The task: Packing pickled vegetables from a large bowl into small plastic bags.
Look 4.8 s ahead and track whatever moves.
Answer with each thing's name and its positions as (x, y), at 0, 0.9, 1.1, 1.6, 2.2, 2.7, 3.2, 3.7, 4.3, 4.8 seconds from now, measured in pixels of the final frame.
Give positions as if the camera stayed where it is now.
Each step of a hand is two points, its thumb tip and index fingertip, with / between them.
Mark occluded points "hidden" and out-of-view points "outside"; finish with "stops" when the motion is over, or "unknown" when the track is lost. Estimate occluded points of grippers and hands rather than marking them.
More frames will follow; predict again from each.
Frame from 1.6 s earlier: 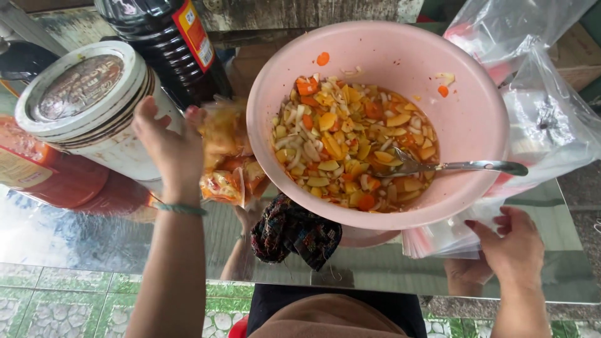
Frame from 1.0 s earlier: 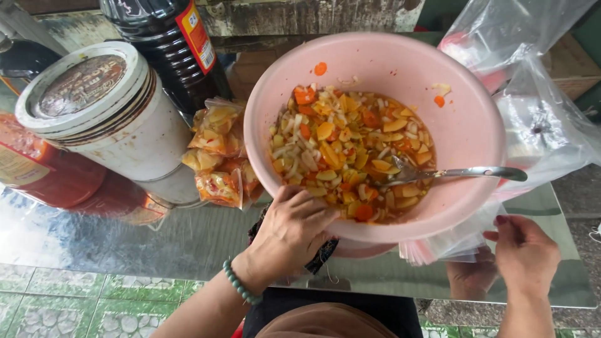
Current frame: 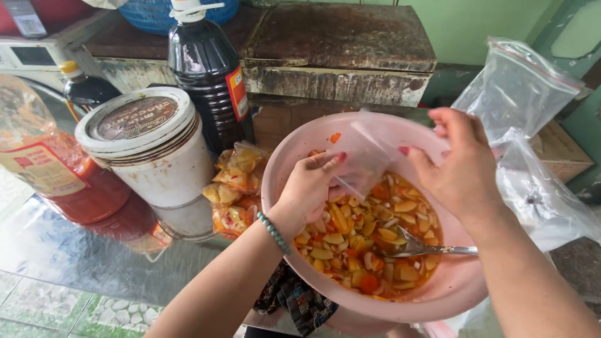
metal serving spoon: (451, 250) (451, 250) (451, 250) (451, 250) (451, 250) (451, 250) (451, 250) (451, 250) (451, 250) (453, 237)
small clear zip bag: (366, 158) (347, 153) (348, 156) (349, 157) (348, 160) (349, 156) (339, 171) (345, 176) (359, 194) (331, 174)
left hand: (343, 157)/(351, 158) (349, 167)/(351, 166) (345, 166)/(348, 166) (339, 165)/(345, 162) (340, 164)/(345, 163) (341, 164)/(347, 162) (342, 169)/(347, 174) (344, 179)/(345, 194) (357, 210)/(362, 200) (327, 187)/(326, 179)
right hand: (411, 146)/(418, 132) (357, 179)/(350, 164) (353, 179)/(348, 165) (361, 169)/(353, 165) (358, 168)/(351, 165) (356, 169)/(349, 163) (351, 176)/(351, 165) (360, 164)/(358, 158) (373, 187)/(365, 181) (497, 247)/(500, 227)

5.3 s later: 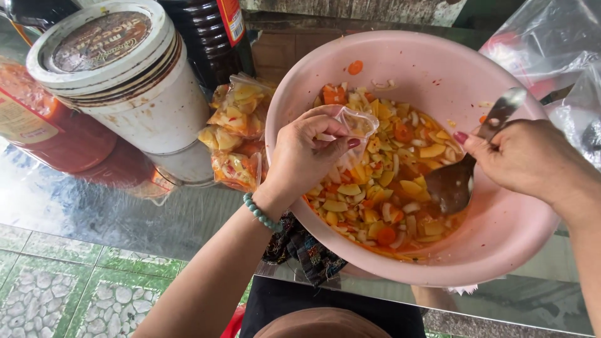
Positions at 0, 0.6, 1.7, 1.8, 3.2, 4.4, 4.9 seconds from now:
metal serving spoon: (476, 150) (458, 174) (488, 69) (494, 60) (466, 137) hidden (495, 167)
small clear zip bag: (355, 134) (356, 132) (366, 160) (358, 161) (345, 144) (362, 151) (362, 153)
left hand: (348, 143)/(345, 136) (347, 139)/(344, 135) (367, 140)/(366, 132) (362, 132)/(360, 125) (332, 144)/(335, 139) (348, 155)/(350, 145) (349, 157)/(347, 152)
right hand: (468, 144)/(492, 161) (467, 155)/(456, 163) (588, 79)/(556, 78) (577, 93)/(554, 85) (467, 120)/(462, 130) (529, 108)/(513, 105) (531, 153)/(530, 140)

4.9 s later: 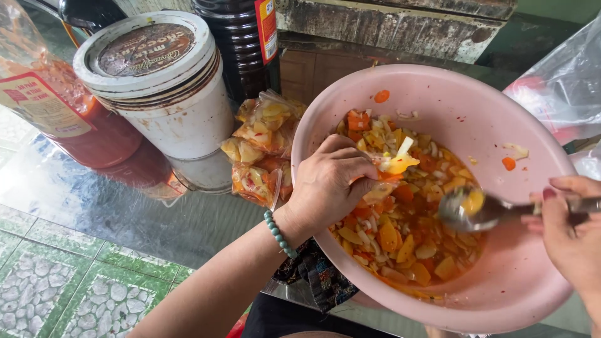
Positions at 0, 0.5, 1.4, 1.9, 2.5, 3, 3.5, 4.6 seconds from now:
metal serving spoon: (521, 209) (474, 239) stops
small clear zip bag: (384, 180) (386, 179) (385, 178) (384, 176) (379, 179) (379, 163) (379, 185) (385, 185)
left hand: (370, 183)/(370, 178) (375, 189)/(376, 181) (373, 192)/(377, 180) (375, 182)/(371, 173) (375, 185)/(373, 174) (364, 138)/(369, 137) (352, 163)/(356, 147) (364, 173)/(365, 144)
right hand: (553, 195)/(551, 182) (539, 199)/(541, 185) (432, 163)/(406, 157) (414, 159)/(408, 146) (406, 179)/(395, 168) (410, 174)/(407, 164) (411, 191)/(405, 181) (393, 206)/(379, 149)

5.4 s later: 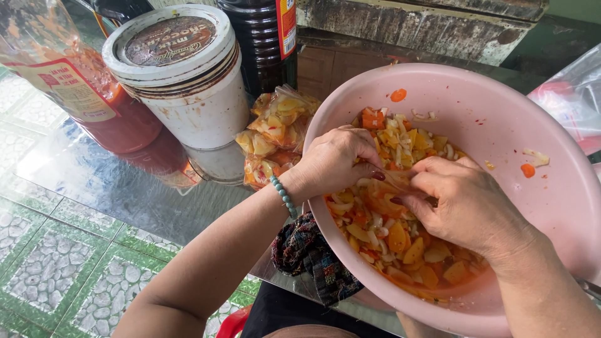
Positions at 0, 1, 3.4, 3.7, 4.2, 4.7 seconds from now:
small clear zip bag: (391, 192) (396, 196) (290, 113) (301, 111) (307, 121) (307, 121)
small clear zip bag: hidden hidden hidden hidden outside (520, 174)
left hand: (372, 171)/(375, 167) (385, 180)/(389, 172) (273, 76)/(266, 81) (306, 86)/(293, 89) (432, 167)/(437, 164) (487, 172)/(495, 169)
right hand: (404, 202)/(410, 188) (431, 190)/(435, 177) unknown

